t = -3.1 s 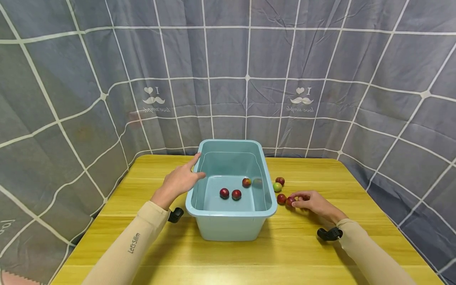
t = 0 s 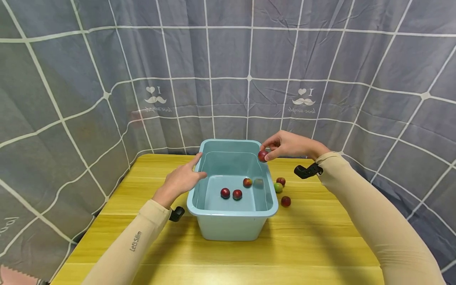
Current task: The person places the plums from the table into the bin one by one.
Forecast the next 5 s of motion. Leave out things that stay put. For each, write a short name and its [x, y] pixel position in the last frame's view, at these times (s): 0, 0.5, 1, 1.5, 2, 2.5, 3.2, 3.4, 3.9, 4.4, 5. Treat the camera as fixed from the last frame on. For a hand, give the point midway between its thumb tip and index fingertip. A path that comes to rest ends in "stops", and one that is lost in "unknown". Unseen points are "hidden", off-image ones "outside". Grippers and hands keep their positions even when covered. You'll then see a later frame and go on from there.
red plum: [263, 156] [246, 160] [240, 172] [235, 180] [233, 210] hidden hidden hidden hidden hidden hidden
right hand: [260, 157] [244, 161] [237, 174] [232, 181] [235, 174] [251, 164] [278, 162] [284, 166] [290, 177] [291, 187] [287, 195]

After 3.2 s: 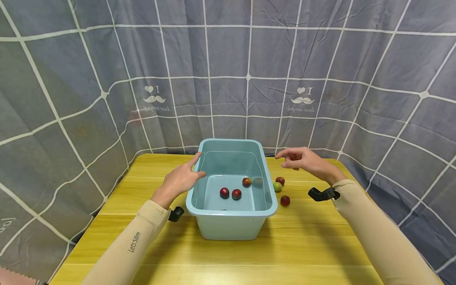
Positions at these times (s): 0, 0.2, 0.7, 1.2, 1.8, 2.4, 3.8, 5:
red plum: [285, 201] [285, 201] [285, 201] [285, 201] [285, 201] [285, 201] [286, 192] [278, 161]
right hand: [277, 162] [283, 165] [289, 176] [290, 187] [286, 194] [284, 199] [285, 193] [278, 160]

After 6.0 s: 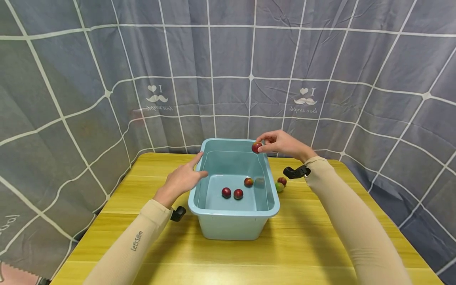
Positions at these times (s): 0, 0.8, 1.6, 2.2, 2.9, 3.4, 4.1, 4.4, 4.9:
red plum: [256, 147] [240, 148] [239, 181] stops
right hand: [255, 147] [237, 149] [237, 151] [257, 150] [276, 156] [282, 164] [283, 171] [284, 174] [283, 178]

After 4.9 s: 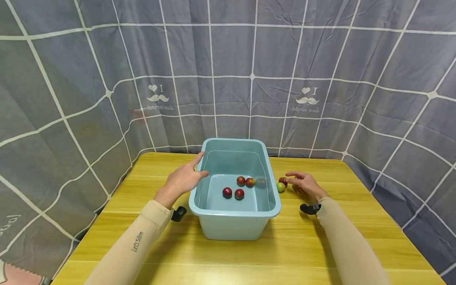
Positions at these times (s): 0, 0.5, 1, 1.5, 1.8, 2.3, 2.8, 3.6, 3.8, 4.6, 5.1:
red plum with yellow patch: [283, 181] [283, 181] [283, 181] [283, 181] [284, 180] [286, 174] [284, 163] [272, 147] [267, 146] [242, 145] [236, 151]
right hand: [285, 177] [284, 178] [282, 180] [283, 180] [283, 179] [285, 173] [284, 162] [272, 147] [266, 144] [241, 144] [234, 150]

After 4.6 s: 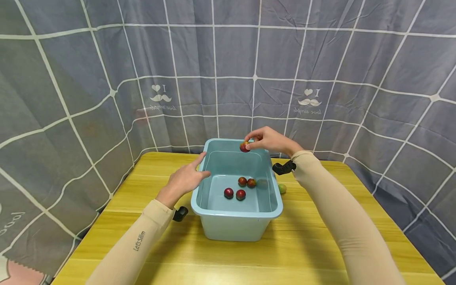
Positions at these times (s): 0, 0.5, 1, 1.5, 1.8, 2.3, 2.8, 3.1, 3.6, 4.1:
red plum with yellow patch: [245, 146] [240, 152] [222, 174] stops
right hand: [243, 145] [236, 151] [236, 151] [246, 149] [258, 149] [277, 155] [283, 166] [283, 172] [284, 180] [282, 184]

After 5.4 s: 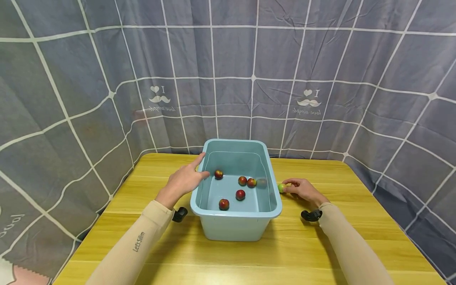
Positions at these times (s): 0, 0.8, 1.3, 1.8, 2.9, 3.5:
green plum: [282, 188] [284, 180] [286, 165] [279, 152] [246, 151] [238, 154]
right hand: [281, 187] [284, 179] [284, 165] [278, 152] [243, 150] [235, 154]

